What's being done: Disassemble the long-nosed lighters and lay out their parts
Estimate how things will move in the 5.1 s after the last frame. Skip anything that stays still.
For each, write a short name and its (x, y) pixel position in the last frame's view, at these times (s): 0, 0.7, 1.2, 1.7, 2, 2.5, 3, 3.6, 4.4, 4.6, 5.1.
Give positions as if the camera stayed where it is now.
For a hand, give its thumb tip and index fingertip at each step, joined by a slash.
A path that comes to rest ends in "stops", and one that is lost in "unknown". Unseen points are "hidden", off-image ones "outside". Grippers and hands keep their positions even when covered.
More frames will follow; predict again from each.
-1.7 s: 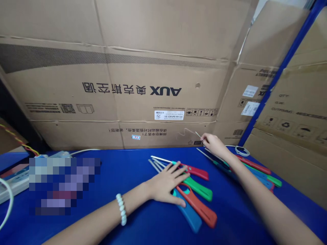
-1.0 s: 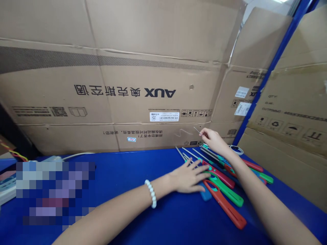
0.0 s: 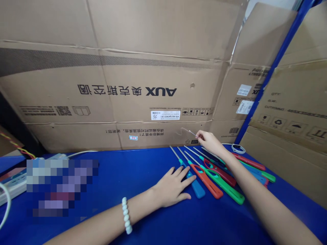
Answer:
blue long-nosed lighter: (192, 180) (153, 183) (148, 184) (146, 181) (146, 181) (146, 181) (146, 183) stops
small screwdriver: (197, 135) (175, 160) (173, 167) (167, 167) (159, 195) (175, 199) (171, 159) (167, 168) stops
left hand: (193, 200)/(197, 177) (155, 183)/(161, 182) (154, 186)/(157, 181) (153, 182)/(154, 178) (153, 182)/(155, 177) (152, 182)/(154, 177) (153, 185)/(153, 181) (153, 187)/(154, 182) stops
right hand: (199, 138)/(196, 140) (179, 163)/(170, 161) (174, 166)/(166, 165) (169, 157)/(169, 157) (164, 168)/(166, 170) (153, 217)/(152, 219) (171, 156)/(169, 155) (167, 164)/(162, 160) (169, 162)/(161, 155) (168, 159)/(163, 152) (165, 160)/(163, 160)

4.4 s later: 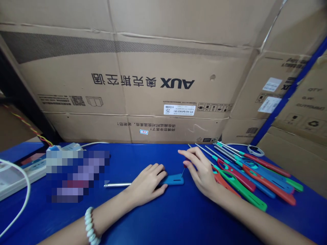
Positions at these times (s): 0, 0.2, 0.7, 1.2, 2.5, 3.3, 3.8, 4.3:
right hand: (186, 159)/(178, 152) (185, 157)/(180, 149) (183, 157)/(180, 157) (185, 153)/(183, 156) (187, 149)/(184, 157) (186, 153)/(184, 154) stops

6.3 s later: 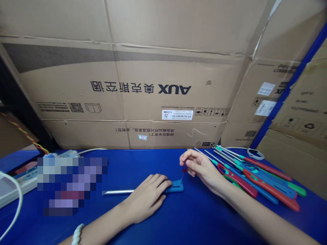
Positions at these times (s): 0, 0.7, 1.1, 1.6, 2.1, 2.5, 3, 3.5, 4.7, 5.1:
small screwdriver: (184, 169) (185, 165) (189, 159) hidden hidden hidden hidden hidden hidden hidden
right hand: (183, 160)/(184, 161) (187, 156)/(182, 158) (191, 151)/(187, 153) (194, 184)/(194, 183) (185, 178)/(182, 183) (184, 179)/(181, 183) (182, 178)/(182, 183) (181, 180)/(182, 183) (190, 169)/(188, 170) (191, 172)/(190, 173)

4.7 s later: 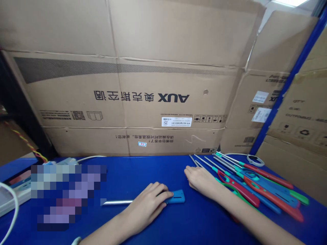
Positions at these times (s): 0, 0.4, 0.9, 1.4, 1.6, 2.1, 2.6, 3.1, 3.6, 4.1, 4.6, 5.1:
blue long-nosed lighter: (161, 198) (162, 197) (165, 187) (165, 184) (166, 185) (165, 188) (174, 180) (164, 196) (167, 195) (165, 198) (165, 201) (164, 201)
left hand: (165, 202)/(177, 196) (165, 202)/(176, 197) (158, 188)/(164, 177) (155, 182)/(157, 181) (158, 184)/(156, 181) (157, 184)/(152, 182) (149, 178)/(145, 170) (163, 185)/(157, 194) (162, 198)/(162, 203) (158, 204)/(156, 208) (160, 203)/(156, 211) (157, 202)/(156, 208)
right hand: (191, 177)/(188, 177) (192, 180)/(190, 181) (180, 195)/(180, 185) (175, 192)/(173, 187) (176, 191)/(175, 191) (176, 202)/(190, 203) (181, 188)/(185, 180) (173, 196)/(176, 190) (175, 196)/(173, 189) (172, 203)/(168, 203) (171, 207)/(170, 210) (170, 205)/(169, 208)

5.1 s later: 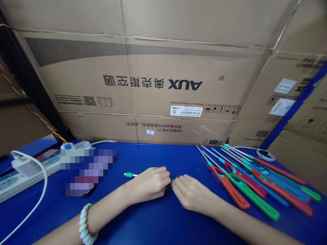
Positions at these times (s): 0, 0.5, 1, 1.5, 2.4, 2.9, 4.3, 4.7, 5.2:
metal nozzle tube with green collar: hidden hidden (135, 177) (134, 176) (133, 180) (133, 179) (136, 170) (136, 172) (152, 172)
clear lighter fuel tank: hidden hidden (189, 184) (189, 184) (189, 184) (187, 179) (185, 179) stops
left hand: (165, 184)/(164, 189) (172, 192)/(175, 180) (170, 193)/(176, 167) (170, 192)/(170, 167) (172, 190)/(171, 167) (172, 188)/(172, 166) (167, 178)/(166, 180) (170, 178)/(169, 182) (161, 175)/(163, 172)
right hand: (178, 187)/(176, 190) (178, 186)/(176, 187) (182, 168)/(174, 162) (201, 167)/(198, 171) (195, 161)/(192, 163) (181, 182)/(183, 176) (180, 186)/(181, 178) stops

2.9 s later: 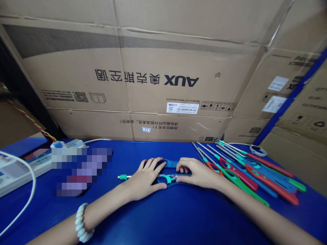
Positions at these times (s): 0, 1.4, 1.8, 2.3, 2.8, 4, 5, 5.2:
metal nozzle tube with green collar: (128, 177) (132, 168) (131, 171) (148, 170) (150, 171) (153, 166) (135, 170) (135, 171)
clear lighter fuel tank: (183, 176) (181, 175) (180, 175) (179, 174) (180, 175) (182, 169) stops
left hand: (168, 185)/(168, 163) (163, 175)/(162, 177) (166, 175)/(166, 179) (157, 172)/(159, 170) (153, 172)/(153, 174) (155, 166)/(157, 168) (166, 178)/(171, 179) (166, 178)/(172, 178)

